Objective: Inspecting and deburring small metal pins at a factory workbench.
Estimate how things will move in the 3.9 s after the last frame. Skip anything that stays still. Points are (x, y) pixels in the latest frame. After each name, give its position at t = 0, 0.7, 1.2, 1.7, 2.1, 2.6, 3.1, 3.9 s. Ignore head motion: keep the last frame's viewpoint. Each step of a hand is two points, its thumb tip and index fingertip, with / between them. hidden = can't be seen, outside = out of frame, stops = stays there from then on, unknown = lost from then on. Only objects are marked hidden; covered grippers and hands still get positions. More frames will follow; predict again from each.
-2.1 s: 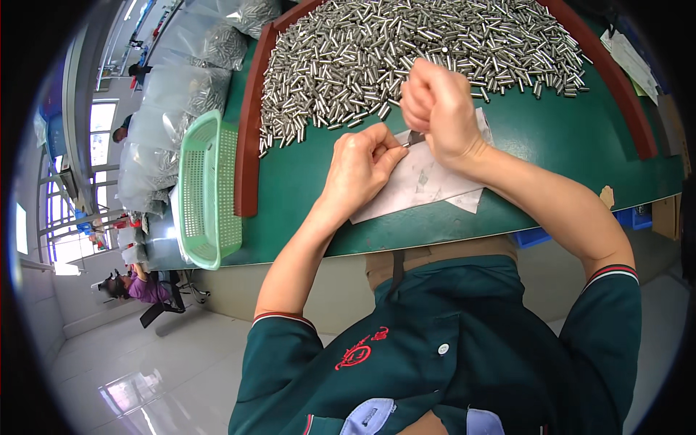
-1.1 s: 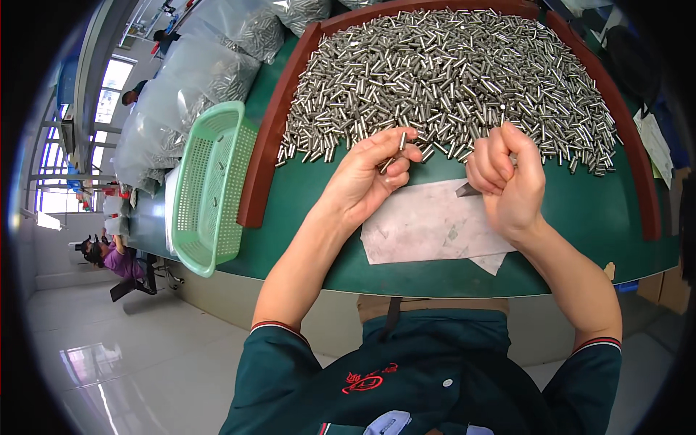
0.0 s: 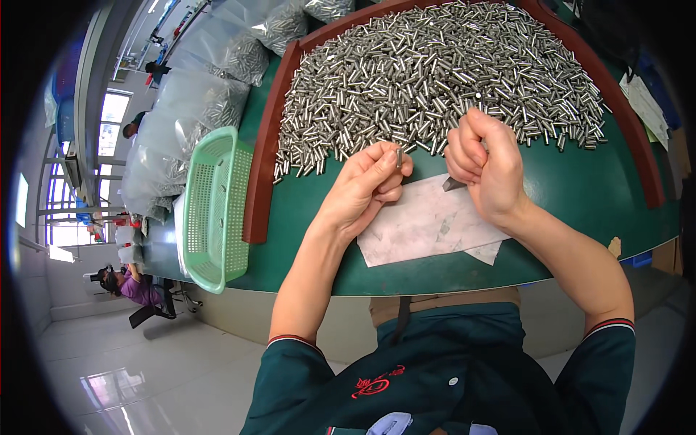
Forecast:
dark-bladed deburring knife: (454, 183) (454, 184) (444, 182) (441, 183) (439, 184) (436, 184) (434, 186) (448, 184)
small metal pin: (399, 159) (426, 188) stops
left hand: (391, 151)/(402, 157) (422, 178)/(419, 178) (417, 196)/(409, 193) (414, 196)/(408, 194) (414, 197)/(405, 196) (415, 197)/(407, 196) (417, 198)/(409, 197) (415, 191)/(407, 191)

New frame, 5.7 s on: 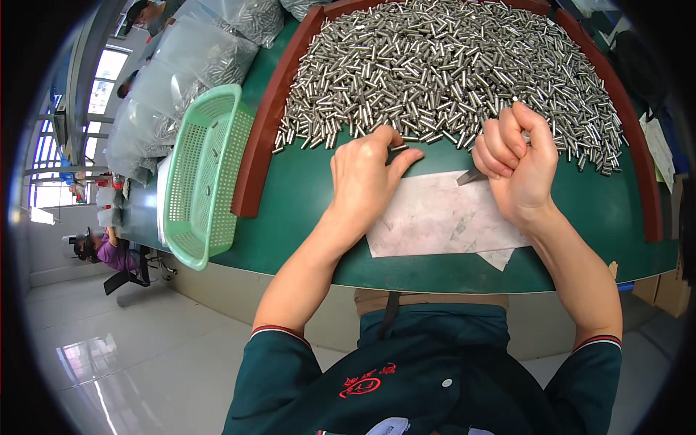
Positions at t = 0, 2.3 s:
left hand: (414, 157)/(395, 148) (373, 140)/(369, 145)

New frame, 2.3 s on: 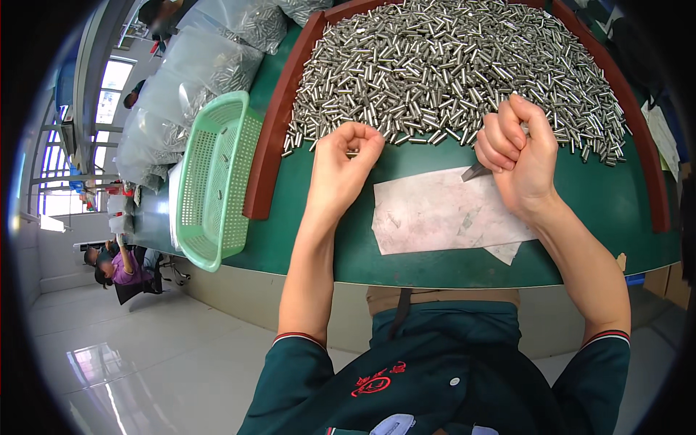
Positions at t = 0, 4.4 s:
left hand: (379, 140)/(375, 145) (371, 118)/(387, 142)

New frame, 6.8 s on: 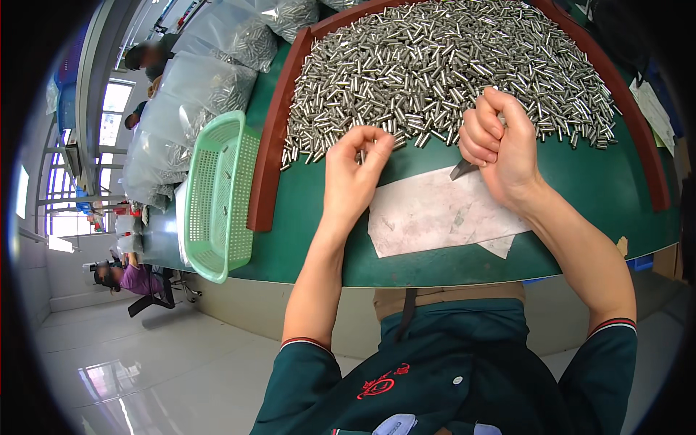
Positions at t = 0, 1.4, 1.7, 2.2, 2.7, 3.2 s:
dark-bladed deburring knife: hidden hidden (465, 169) (456, 172) (453, 172) (450, 174)
small metal pin: hidden (389, 142) (434, 177) stops
left hand: (386, 140)/(384, 146) (386, 142)/(395, 143) (431, 183)/(424, 176) (431, 186)/(419, 184) stops

